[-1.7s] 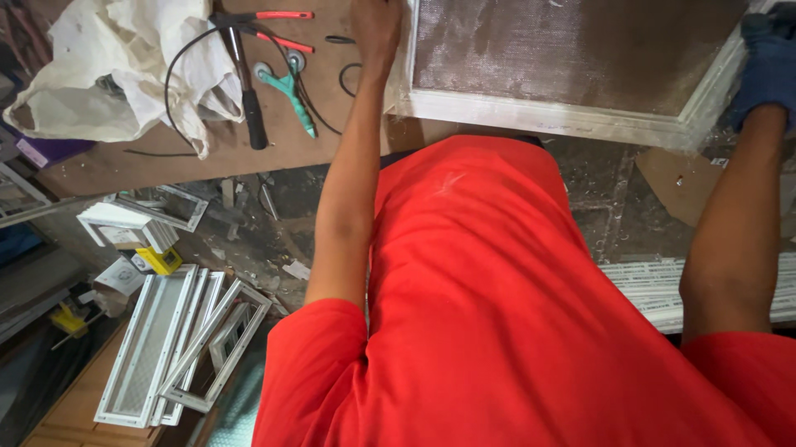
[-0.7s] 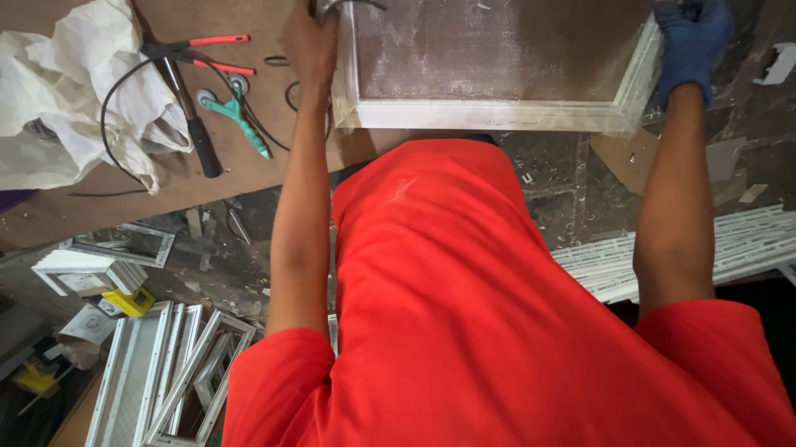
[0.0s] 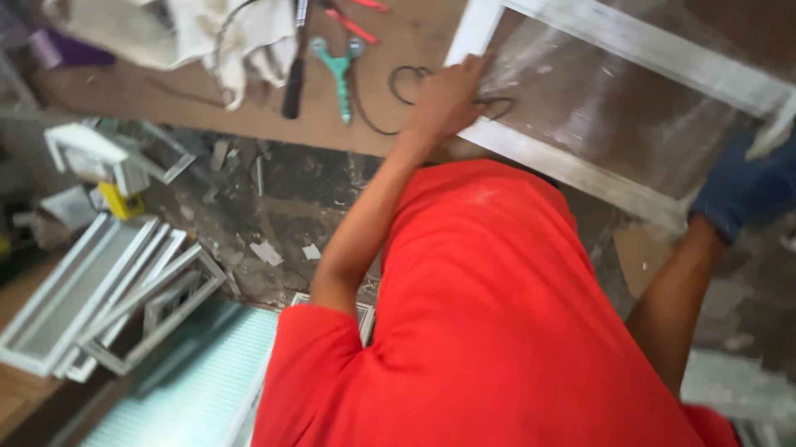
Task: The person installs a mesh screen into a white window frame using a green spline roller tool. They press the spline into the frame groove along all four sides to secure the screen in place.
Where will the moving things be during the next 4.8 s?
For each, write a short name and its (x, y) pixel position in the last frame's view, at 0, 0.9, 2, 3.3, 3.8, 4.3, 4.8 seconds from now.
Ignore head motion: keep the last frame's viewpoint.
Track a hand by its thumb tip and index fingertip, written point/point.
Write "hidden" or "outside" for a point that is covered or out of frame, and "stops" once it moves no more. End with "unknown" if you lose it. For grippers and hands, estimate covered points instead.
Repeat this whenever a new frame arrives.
white window frame: (616, 106) (616, 80) (619, 76) (625, 90) stops
mesh screen sheet: (609, 106) (619, 74) (623, 19) (609, 29) (600, 22) (593, 30) (609, 46)
black-handled hammer: (297, 60) (297, 60) (297, 60) (310, 37) (520, 3) outside outside
black rubber spline cord: (392, 106) (356, 72) (295, 4) (257, 17) outside outside outside
left hand: (487, 106)/(487, 56) (454, 31)/(446, 15) (215, 80)/(197, 84) (343, 96)/(313, 75) (513, 55)/(502, 29) (472, 17)/outside (491, 9)/(471, 21)

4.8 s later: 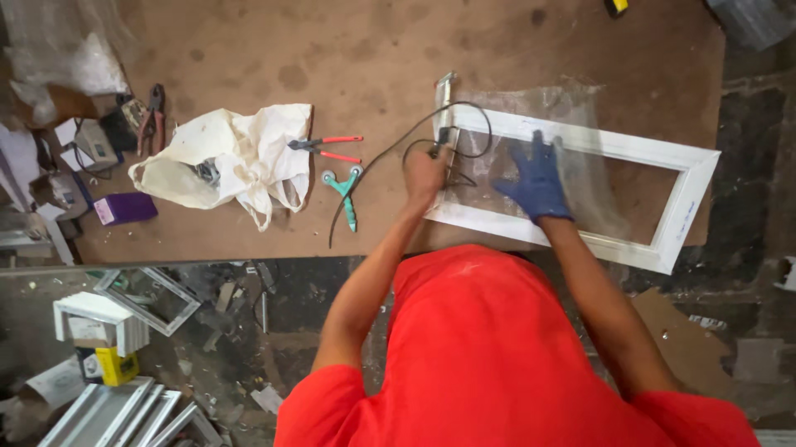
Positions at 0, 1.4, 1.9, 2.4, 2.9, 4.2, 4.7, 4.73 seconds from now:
mesh screen sheet: (541, 155) (537, 152) (556, 125) (562, 129) (557, 131) (558, 123) (545, 131) (544, 133)
black-handled hammer: (443, 124) (480, 132) (466, 127) (460, 139) stops
black rubber spline cord: (417, 134) (410, 155) (400, 138) (390, 160) (339, 104) (389, 220) (413, 135) (408, 137)
left hand: (453, 146)/(441, 155) (484, 156)/(464, 162) (458, 158)/(445, 140) (256, 113)/(255, 103) (177, 146)/(170, 136) (204, 279)/(188, 267) (412, 145)/(407, 146) (399, 147)/(396, 147)
right hand: (491, 180)/(515, 133) (465, 165)/(468, 158) (565, 140)/(611, 109) (554, 164)/(596, 130) (554, 165)/(597, 127) (565, 149)/(599, 129) (572, 158)/(602, 124) (572, 158)/(602, 124)

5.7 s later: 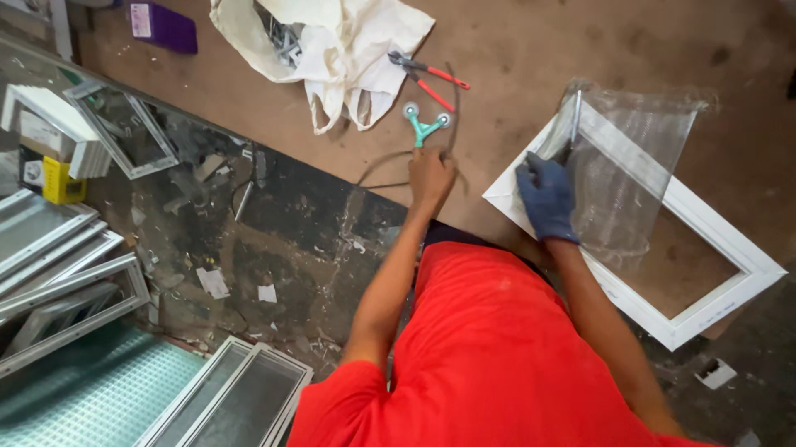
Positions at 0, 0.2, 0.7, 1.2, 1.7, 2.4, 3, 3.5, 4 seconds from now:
white window frame: (634, 223) (630, 220) (640, 224) (640, 224) (628, 220) (630, 218) (616, 214) (627, 213) (614, 214)
mesh screen sheet: (616, 168) (611, 154) (613, 162) (613, 162) (695, 184) (661, 167) (636, 165) (632, 160) (630, 192)
green spline roller: (423, 132) (423, 132) (439, 135) (548, 162) (680, 191) (678, 210) (593, 188) (616, 180) (715, 256)
black-handled hammer: (572, 130) (572, 130) (572, 130) (572, 130) (572, 130) (572, 130) (596, 153) (559, 143) (559, 143)
black rubber spline cord: (417, 155) (421, 155) (424, 139) (475, 180) (556, 223) (505, 177) (537, 147) (488, 204) (490, 148)
left hand: (450, 154)/(442, 145) (454, 138)/(446, 134) (434, 144)/(440, 143) (504, 177)/(507, 174) (620, 228)/(601, 183) (530, 163)/(509, 161) (536, 176)/(531, 149) (506, 164)/(499, 147) (499, 149)/(489, 138)
right hand: (522, 168)/(528, 158) (494, 155)/(499, 153) (425, 144)/(428, 132) (548, 168)/(556, 155) (678, 190)/(683, 182) (671, 194)/(690, 194) (581, 156)/(590, 161) (607, 168)/(625, 154) (692, 243)/(758, 233)

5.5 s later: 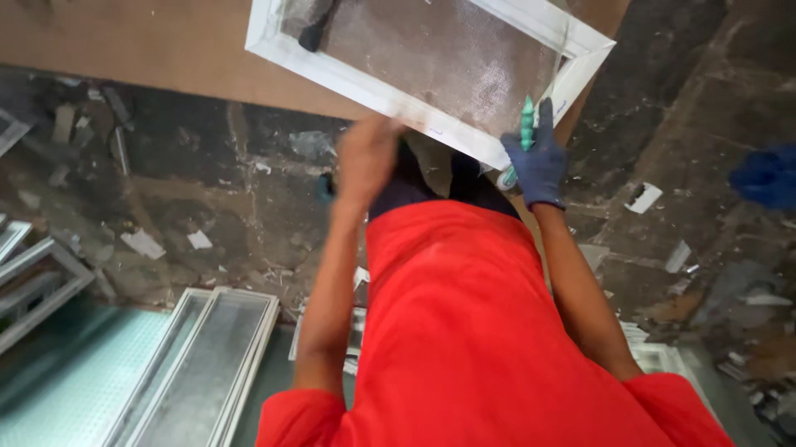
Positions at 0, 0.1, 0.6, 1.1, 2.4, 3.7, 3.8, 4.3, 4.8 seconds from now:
white window frame: (435, 56) (435, 65) (479, 140) (490, 153) (496, 110) (460, 108) (474, 116) (484, 119) (478, 124)
mesh screen sheet: (435, 50) (440, 61) (499, 135) hidden (499, 103) (471, 101) (485, 112) (489, 116) (483, 119)
green spline roller: (524, 139) (517, 143) (533, 160) (540, 168) (566, 126) (556, 148) (556, 146) (541, 145) (534, 150)
black rubber spline cord: (404, 122) (480, 119) (489, 145) hidden hidden (458, 131) (456, 134) (443, 147) (434, 152)
left hand: (395, 128)/(391, 123) (456, 135)/(463, 119) (493, 151)/(488, 132) unknown
right hand: (503, 138)/(548, 99) (496, 146)/(540, 107) (508, 166)/(548, 129) (525, 185)/(553, 147) (540, 124)/(558, 108) (534, 143)/(555, 125) (532, 142)/(554, 125) (522, 145)/(538, 129) (516, 150)/(530, 136)

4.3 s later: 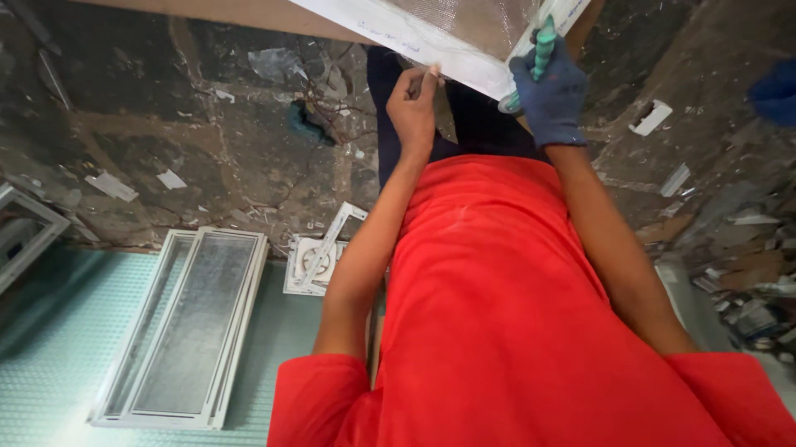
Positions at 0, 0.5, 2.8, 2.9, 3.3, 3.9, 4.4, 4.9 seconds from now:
white window frame: (466, 27) (458, 34) (485, 40) (484, 40) (475, 37) (476, 34) (477, 44) (482, 44)
mesh screen sheet: (473, 22) (464, 29) (490, 30) (488, 30) (480, 28) stops
green spline roller: (537, 62) (528, 69) hidden hidden hidden (625, 52) (578, 98) (552, 91)
black rubber spline cord: (417, 67) (403, 76) (507, 66) (506, 66) (444, 65) (441, 71) hidden hidden
left hand: (433, 70)/(433, 75) (427, 72)/(410, 72) (501, 76)/(527, 43) (503, 75)/(528, 41) (512, 65)/(521, 53) (515, 56)/(529, 47) (514, 72)/(531, 45) (504, 77)/(530, 41)

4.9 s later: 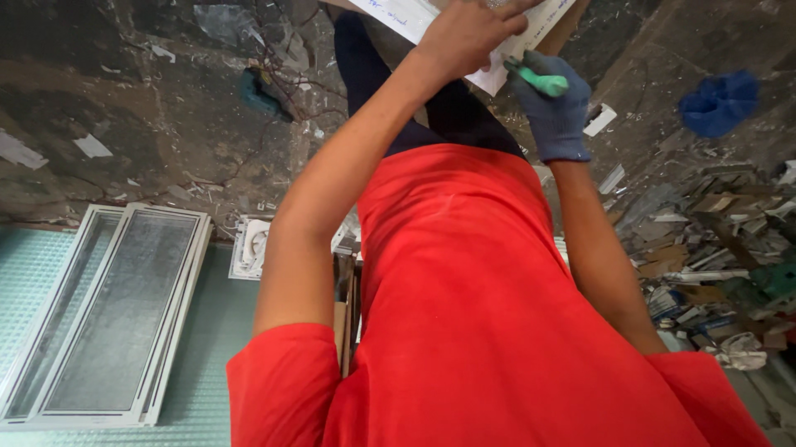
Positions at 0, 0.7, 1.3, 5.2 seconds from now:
white window frame: (466, 22) (471, 27) (478, 30) (476, 3)
mesh screen sheet: (467, 7) (464, 10) hidden outside
green spline roller: (535, 78) (525, 86) (544, 92) (518, 95)
left hand: (485, 60)/(515, 26) (490, 64)/(519, 30) (487, 76)/(523, 30) (582, 1)/outside
right hand: (515, 73)/(527, 56) (507, 80)/(518, 58) (516, 83)/(530, 65) (503, 84)/(511, 68)

